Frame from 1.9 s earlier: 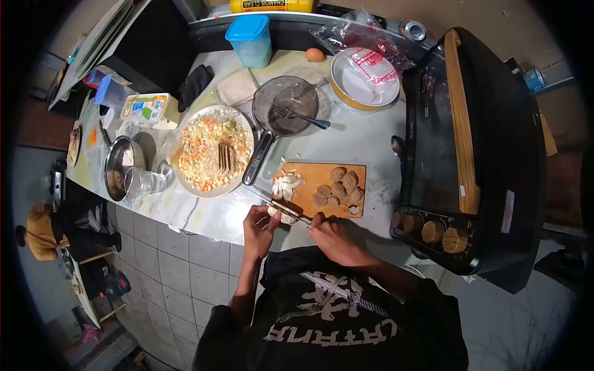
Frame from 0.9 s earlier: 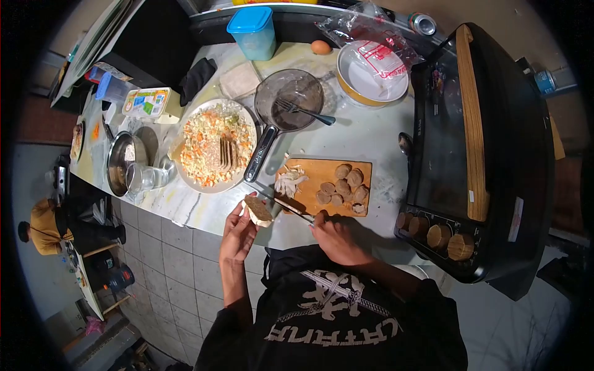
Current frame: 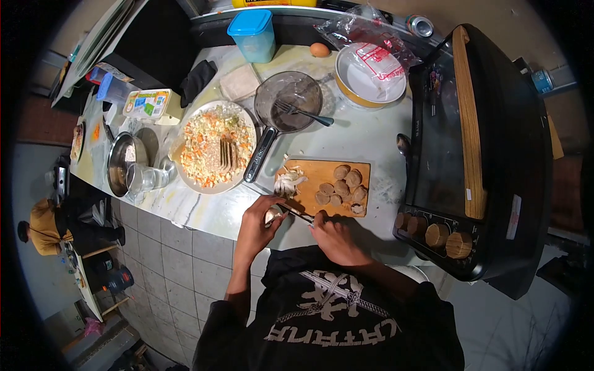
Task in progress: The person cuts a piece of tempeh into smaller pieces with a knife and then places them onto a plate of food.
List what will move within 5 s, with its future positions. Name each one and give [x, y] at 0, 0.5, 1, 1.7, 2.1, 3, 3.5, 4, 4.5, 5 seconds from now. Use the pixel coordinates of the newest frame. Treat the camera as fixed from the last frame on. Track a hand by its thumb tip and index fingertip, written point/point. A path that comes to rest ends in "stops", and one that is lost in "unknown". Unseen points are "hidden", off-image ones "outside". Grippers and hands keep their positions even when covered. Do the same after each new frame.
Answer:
kitchen knife: [287, 207] [292, 212] [292, 220] [288, 212] [286, 208] [289, 208] [293, 208] [299, 205] [300, 206] [298, 209]
block of tempeh: [272, 215] [273, 205] [257, 212] [199, 194] [188, 168] [180, 176] [258, 219] [282, 208] stops
thin tempeh slice: [293, 205] [291, 207] [282, 206] [211, 185] [207, 154] stops
left hand: [283, 215]/[283, 201] [277, 210]/[283, 200] [272, 212]/[275, 199] [212, 180]/[208, 178] [200, 155]/[199, 156] [190, 163]/[191, 166] [243, 205]/[252, 198] [275, 206]/[274, 196] [278, 206]/[270, 201] [279, 211]/[271, 201]

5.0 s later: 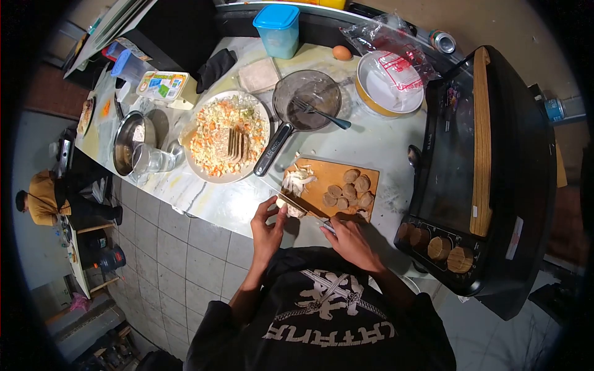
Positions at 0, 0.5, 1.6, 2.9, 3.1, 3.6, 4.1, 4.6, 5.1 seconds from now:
kitchen knife: [304, 209] [308, 205] [307, 212] [292, 209] stops

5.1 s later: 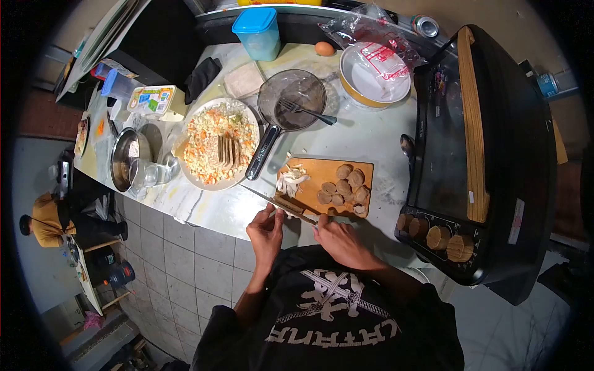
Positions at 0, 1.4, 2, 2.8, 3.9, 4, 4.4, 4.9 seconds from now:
left hand: [281, 211]/[276, 205] [279, 210]/[277, 203] [279, 210]/[277, 202] [281, 210]/[275, 202] [292, 214]/[275, 202] [291, 214]/[275, 202] [295, 215]/[275, 201] [290, 213]/[274, 197]

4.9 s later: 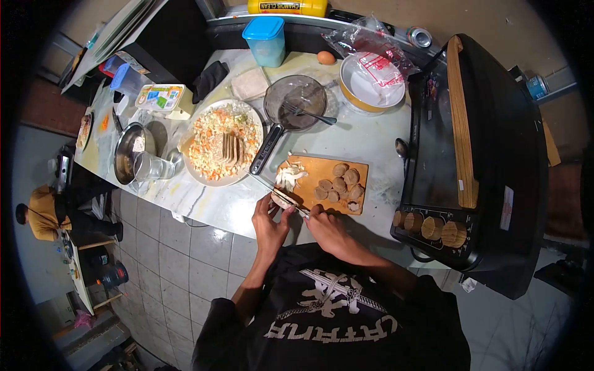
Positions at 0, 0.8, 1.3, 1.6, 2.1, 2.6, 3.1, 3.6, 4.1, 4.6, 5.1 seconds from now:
kitchen knife: [285, 197] [289, 199] [285, 198] [282, 195] [285, 198] [289, 200] [292, 206] [278, 205] [285, 199] [291, 198] [307, 201]
block of tempeh: [281, 200] [283, 200] [285, 203] [275, 204] [270, 203] [272, 203] [237, 190] [205, 176] [224, 184] [244, 192] [265, 199]
thin tempeh slice: hidden hidden hidden [288, 195] [288, 195] [288, 195] [291, 197] [216, 166] [218, 143] stops
left hand: [290, 208]/[276, 193] [294, 208]/[276, 194] [300, 211]/[278, 198] [287, 209]/[266, 197] [271, 210]/[265, 188] [282, 204]/[279, 189] [287, 199]/[288, 194] [213, 165]/[213, 168] [215, 140]/[210, 144] [206, 164]/[208, 156] [267, 200]/[258, 179]
right hand: [307, 220]/[320, 217] [310, 221]/[322, 219] [305, 217]/[316, 215] [304, 217]/[316, 214] [304, 219]/[317, 216] [304, 218]/[317, 216] [304, 221]/[315, 217] [301, 226]/[312, 219] [305, 222]/[316, 215] [310, 220]/[322, 212] [325, 224]/[334, 223]

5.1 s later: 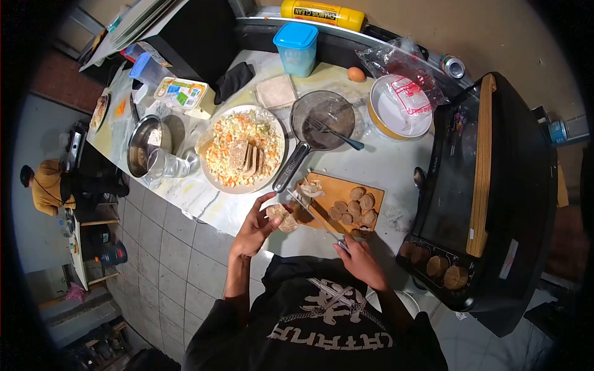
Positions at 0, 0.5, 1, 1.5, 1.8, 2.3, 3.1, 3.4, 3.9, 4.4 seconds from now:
kitchen knife: [321, 222] [335, 220] [330, 207] [325, 193] [325, 193] [316, 186] [302, 176] [311, 171] [308, 184] [322, 184]
block of tempeh: [281, 218] [297, 225] [307, 230] [315, 240] [314, 241] [309, 239] [286, 225] [286, 226] [300, 230] [311, 237]
left hand: [283, 220]/[276, 195] [298, 231]/[292, 207] [312, 242]/[309, 213] [320, 252]/[323, 231] [319, 254]/[323, 232] [306, 238]/[317, 230] [274, 217]/[295, 216] [273, 214]/[292, 218] [294, 215]/[308, 215] [302, 219]/[321, 225]
right hand: [336, 247]/[344, 246] [352, 247]/[361, 251] [349, 249]/[359, 253] [328, 236]/[332, 232] [331, 236]/[334, 234] [322, 230]/[328, 231] [309, 205]/[317, 209] [318, 209]/[327, 215] [309, 235]/[316, 230] [317, 231]/[322, 227]

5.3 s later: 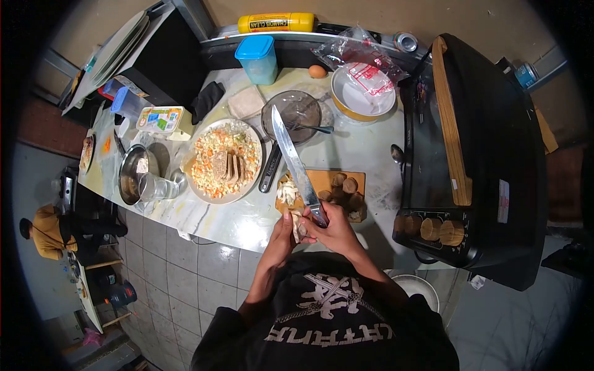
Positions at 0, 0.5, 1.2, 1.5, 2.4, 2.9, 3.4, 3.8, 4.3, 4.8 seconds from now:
kitchen knife: [297, 170] [292, 173] [289, 174] [290, 174] [282, 179] [280, 182] [278, 188] [275, 191] [293, 175] [279, 215]
block of tempeh: [298, 226] [300, 230] [297, 235] [297, 235] [299, 236] [300, 237] [303, 236] [303, 232] [295, 227] [286, 226]
left hand: [284, 209]/[306, 208] [291, 213]/[304, 214] [286, 215]/[305, 214] [287, 216]/[305, 215] [289, 216]/[308, 225] [292, 216]/[310, 229] [295, 215]/[312, 230] [295, 214]/[310, 227] [281, 211]/[303, 218] [258, 208]/[297, 207]
right hand: [304, 218]/[309, 216] [303, 222]/[308, 222] [300, 223]/[302, 220] [301, 224]/[304, 220] [302, 224]/[303, 221] [302, 227]/[306, 222] [309, 226]/[306, 222] [306, 223]/[316, 219] [307, 218]/[314, 212] [310, 233]/[313, 218]

